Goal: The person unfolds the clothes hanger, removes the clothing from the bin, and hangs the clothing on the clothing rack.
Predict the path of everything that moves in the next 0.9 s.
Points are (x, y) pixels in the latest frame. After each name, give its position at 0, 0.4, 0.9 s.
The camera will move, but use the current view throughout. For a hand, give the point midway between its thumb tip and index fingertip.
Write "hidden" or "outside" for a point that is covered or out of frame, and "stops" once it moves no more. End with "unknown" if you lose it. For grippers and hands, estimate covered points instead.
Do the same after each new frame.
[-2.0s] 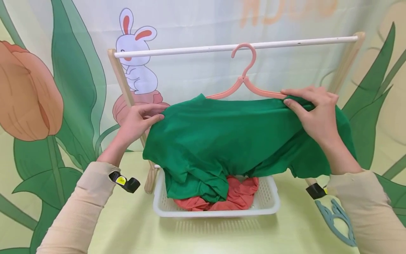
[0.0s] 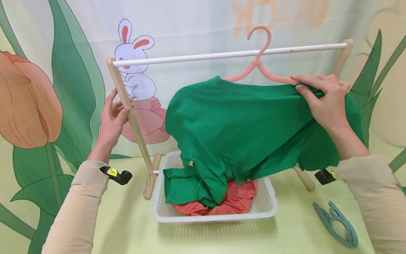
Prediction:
green T-shirt: (257, 128) (264, 123) (271, 125)
pink clothes hanger: (257, 61) (265, 56) (271, 60)
right hand: (288, 85) (296, 81) (303, 81)

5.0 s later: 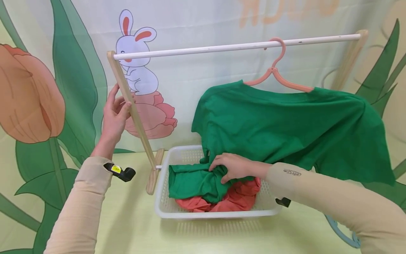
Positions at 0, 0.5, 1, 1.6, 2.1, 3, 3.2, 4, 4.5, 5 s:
green T-shirt: (279, 128) (279, 129) (280, 129) (281, 129) (285, 128) (285, 129) (284, 128) (284, 128) (286, 127) (288, 126)
right hand: (214, 173) (213, 170) (214, 162) (226, 122) (241, 110) (236, 133) (237, 143) (245, 152) (249, 145) (256, 138)

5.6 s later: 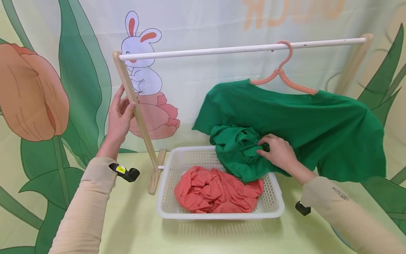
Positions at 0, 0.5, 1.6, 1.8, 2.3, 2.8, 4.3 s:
green T-shirt: (287, 129) (285, 129) (296, 121) (294, 123) (293, 126) (293, 128) (296, 116)
right hand: (253, 146) (255, 145) (273, 131) (270, 134) (257, 140) (253, 154) (280, 130)

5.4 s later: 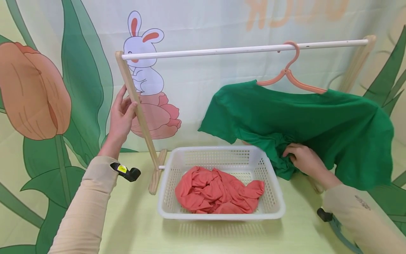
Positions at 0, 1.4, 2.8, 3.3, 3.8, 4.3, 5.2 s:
blue folding clothes hanger: (341, 233) (341, 233) (327, 228) (325, 229) (320, 228) (319, 226) (290, 165)
right hand: (281, 153) (308, 192) (317, 209) (314, 208) (309, 204) (304, 199) (286, 146)

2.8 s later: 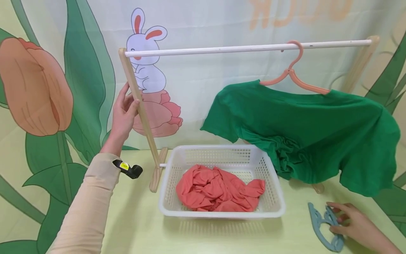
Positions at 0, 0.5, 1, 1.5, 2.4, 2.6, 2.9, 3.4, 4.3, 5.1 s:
blue folding clothes hanger: (327, 227) (325, 228) (321, 227) (320, 224) (291, 164) (281, 158) (270, 154) (261, 150) (250, 141) (242, 142)
left hand: (141, 93) (141, 93) (140, 93) (141, 93) (140, 93) (140, 93) (140, 93) (141, 93) (142, 95) (188, 116)
right hand: (316, 209) (314, 207) (310, 204) (304, 198) (287, 145) (278, 140) (268, 137) (262, 133) (254, 126) (247, 127)

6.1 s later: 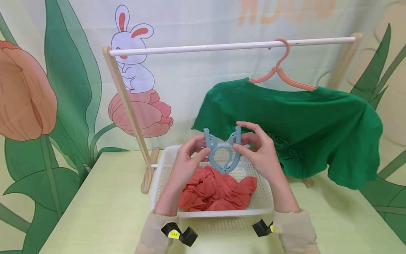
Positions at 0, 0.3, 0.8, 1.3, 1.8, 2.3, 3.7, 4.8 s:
blue folding clothes hanger: (223, 153) (222, 161) (221, 160) (217, 158) (216, 161) (215, 151) (220, 148) (218, 157)
left hand: (211, 142) (206, 142) (194, 140) (187, 143) (180, 142) (175, 143) (198, 162) (201, 168)
right hand: (233, 134) (240, 133) (252, 134) (252, 138) (249, 147) (249, 147) (251, 155) (242, 167)

